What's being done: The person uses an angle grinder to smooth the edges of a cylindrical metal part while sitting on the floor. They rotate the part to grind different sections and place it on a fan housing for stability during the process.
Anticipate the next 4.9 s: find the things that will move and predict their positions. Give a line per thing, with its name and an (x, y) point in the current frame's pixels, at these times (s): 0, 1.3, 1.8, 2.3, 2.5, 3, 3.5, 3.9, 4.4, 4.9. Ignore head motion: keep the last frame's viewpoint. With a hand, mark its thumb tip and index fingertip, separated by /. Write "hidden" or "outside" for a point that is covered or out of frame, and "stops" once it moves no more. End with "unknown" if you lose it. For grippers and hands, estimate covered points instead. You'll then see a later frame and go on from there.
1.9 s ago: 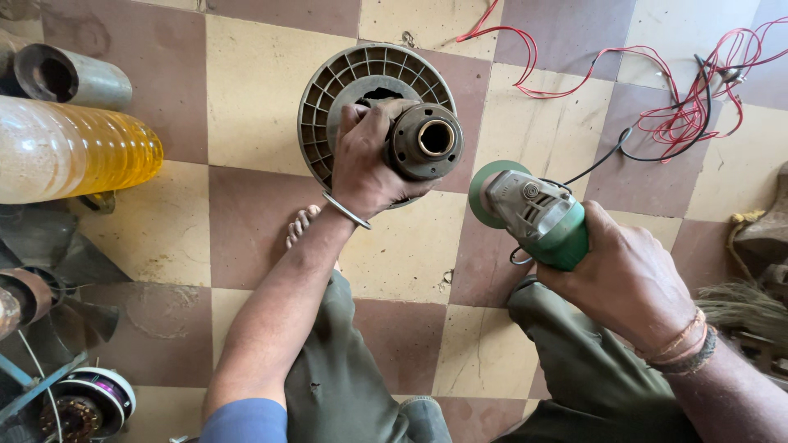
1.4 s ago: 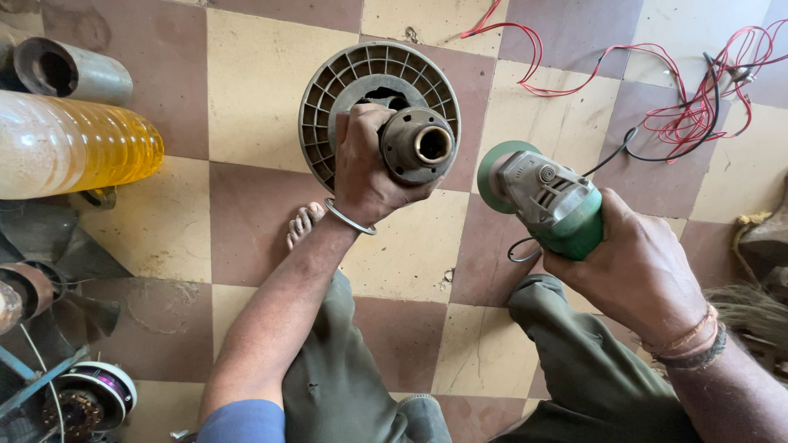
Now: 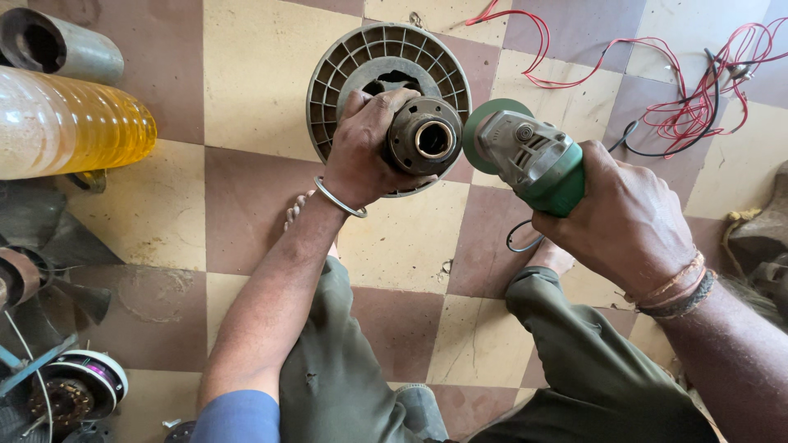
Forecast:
green angle grinder: (534, 161) (530, 171) (534, 161) (533, 147) (531, 173) (530, 138) (526, 130) (531, 162) (530, 156) (512, 201)
left hand: (450, 174)/(425, 79) (452, 177)/(425, 76) (457, 176)/(427, 75) (456, 178)/(430, 76) (455, 178)/(428, 76) (454, 178)/(429, 78) (454, 179)/(430, 77) (458, 181)/(431, 77) (460, 180)/(433, 77) (464, 184)/(433, 72)
right hand: (537, 217)/(576, 170) (540, 227)/(577, 176) (542, 219)/(582, 168) (539, 205)/(577, 155) (539, 228)/(571, 176) (538, 199)/(577, 148) (535, 185)/(576, 139) (538, 219)/(576, 173) (537, 215)/(576, 167) (527, 255)/(559, 210)

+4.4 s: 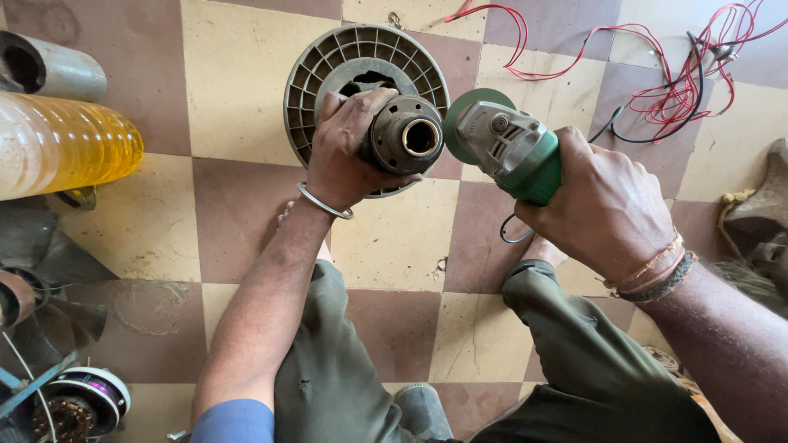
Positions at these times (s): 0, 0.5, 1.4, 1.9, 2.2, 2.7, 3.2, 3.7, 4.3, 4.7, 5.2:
green angle grinder: (512, 148) (497, 194) (516, 162) (547, 201) (544, 204) (540, 200) (514, 179) (512, 168) (508, 178) (509, 164) (505, 142)
right hand: (522, 207)/(558, 156) (515, 247)/(544, 201) (521, 222)/(555, 167) (543, 252)/(584, 212) (533, 252)/(572, 215) (531, 245)/(574, 217) (516, 233)/(550, 189) (515, 223)/(548, 176) (508, 236)/(545, 184) (517, 220)/(549, 169) (517, 202)/(554, 151)

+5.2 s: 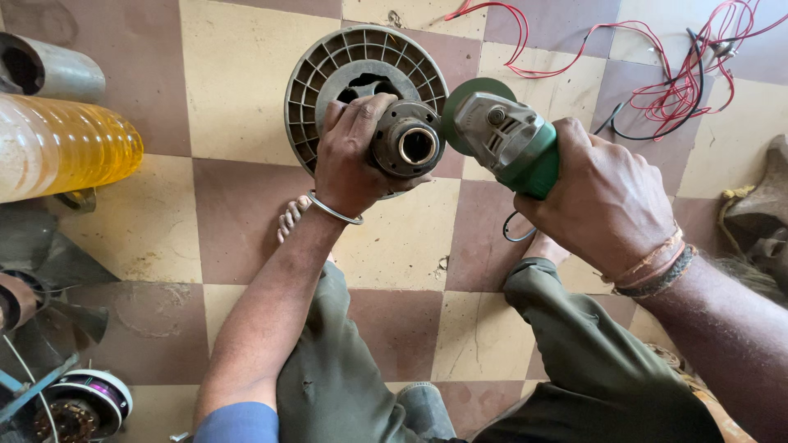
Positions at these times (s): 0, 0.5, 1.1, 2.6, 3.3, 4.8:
green angle grinder: (508, 140) (503, 126) (505, 136) (480, 105) (491, 115) (503, 171)
left hand: (449, 176)/(403, 78) (444, 178)/(399, 83) (445, 180)/(399, 81) (437, 174)/(402, 84) (438, 175)/(402, 84) (423, 169)/(398, 85)
right hand: (521, 200)/(558, 148) (524, 184)/(563, 136) (525, 193)/(560, 142) (506, 158)/(540, 110) (514, 169)/(549, 121) (514, 221)/(534, 152)

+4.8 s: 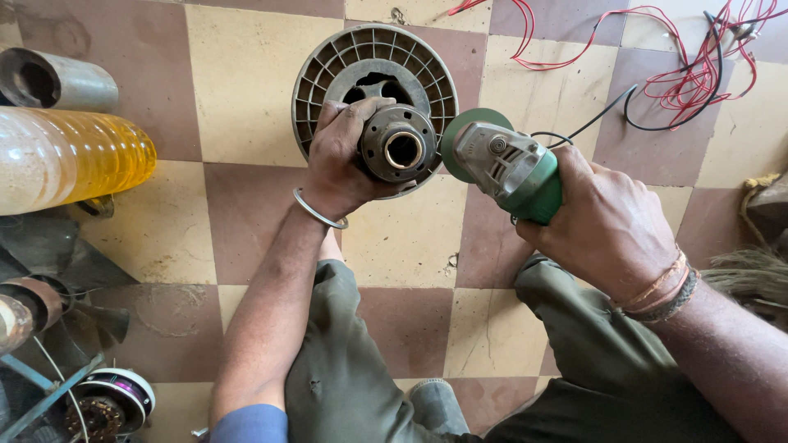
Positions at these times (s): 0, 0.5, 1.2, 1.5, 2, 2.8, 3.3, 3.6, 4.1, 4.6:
green angle grinder: (510, 169) (508, 156) (505, 144) (505, 177) (505, 167) (506, 163) (501, 146) (502, 148) (502, 180) (506, 166)
right hand: (522, 218)/(542, 148) (519, 213)/(550, 151) (520, 206)/(555, 151) (524, 232)/(550, 174) (524, 219)/(555, 168) (525, 221)/(556, 163) (526, 206)/(563, 148) (526, 206)/(564, 150) (526, 233)/(560, 185) (527, 222)/(561, 174)

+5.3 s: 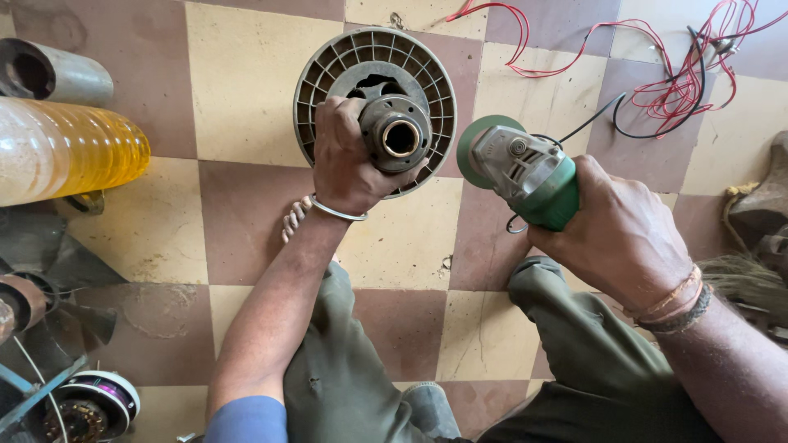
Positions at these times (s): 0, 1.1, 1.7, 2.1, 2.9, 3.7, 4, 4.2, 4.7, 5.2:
green angle grinder: (527, 175) (502, 148) (502, 144) (494, 169) (502, 158) (486, 183) (487, 182) (496, 162) (500, 139) (498, 153)
left hand: (443, 158)/(374, 85) (420, 160)/(387, 76) (420, 161)/(386, 75) (421, 163)/(386, 72) (417, 164)/(385, 80) (417, 166)/(386, 78) (425, 166)/(387, 73) (422, 164)/(387, 72) (422, 161)/(386, 70) (413, 165)/(382, 84)
right hand: (530, 232)/(569, 187) (506, 211)/(540, 158) (512, 205)/(547, 154) (511, 226)/(534, 160) (513, 219)/(551, 171) (509, 237)/(540, 187) (509, 233)/(539, 184) (511, 218)/(544, 164) (518, 196)/(559, 151) (516, 212)/(553, 164)

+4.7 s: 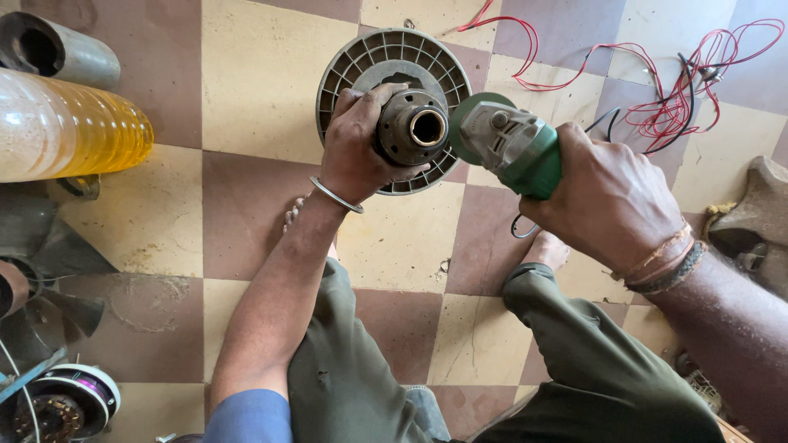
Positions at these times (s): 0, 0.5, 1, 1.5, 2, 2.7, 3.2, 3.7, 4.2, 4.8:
green angle grinder: (512, 146) (510, 159) (508, 127) (495, 103) (499, 116) (591, 178) (562, 198) (555, 202) (565, 214) (572, 218)
cylindrical flanged metal part: (411, 127) (412, 126) (410, 128) (408, 128) (408, 130) (409, 130) (391, 138) (393, 133) (401, 144) (403, 151)
left hand: (435, 163)/(410, 73) (424, 167)/(402, 86) (433, 162)/(408, 78) (427, 165)/(406, 84) (425, 165)/(403, 87) (439, 179)/(392, 85) (413, 174)/(380, 99) (430, 179)/(391, 106) (433, 188)/(380, 132) (419, 176)/(376, 128)
right hand: (527, 201)/(567, 161) (525, 216)/(562, 172) (524, 183)/(564, 134) (515, 158)/(553, 108) (517, 170)/(557, 125) (569, 226)/(592, 188) (550, 241)/(571, 207) (544, 243)/(563, 208) (543, 250)/(555, 229) (551, 244)/(550, 240)

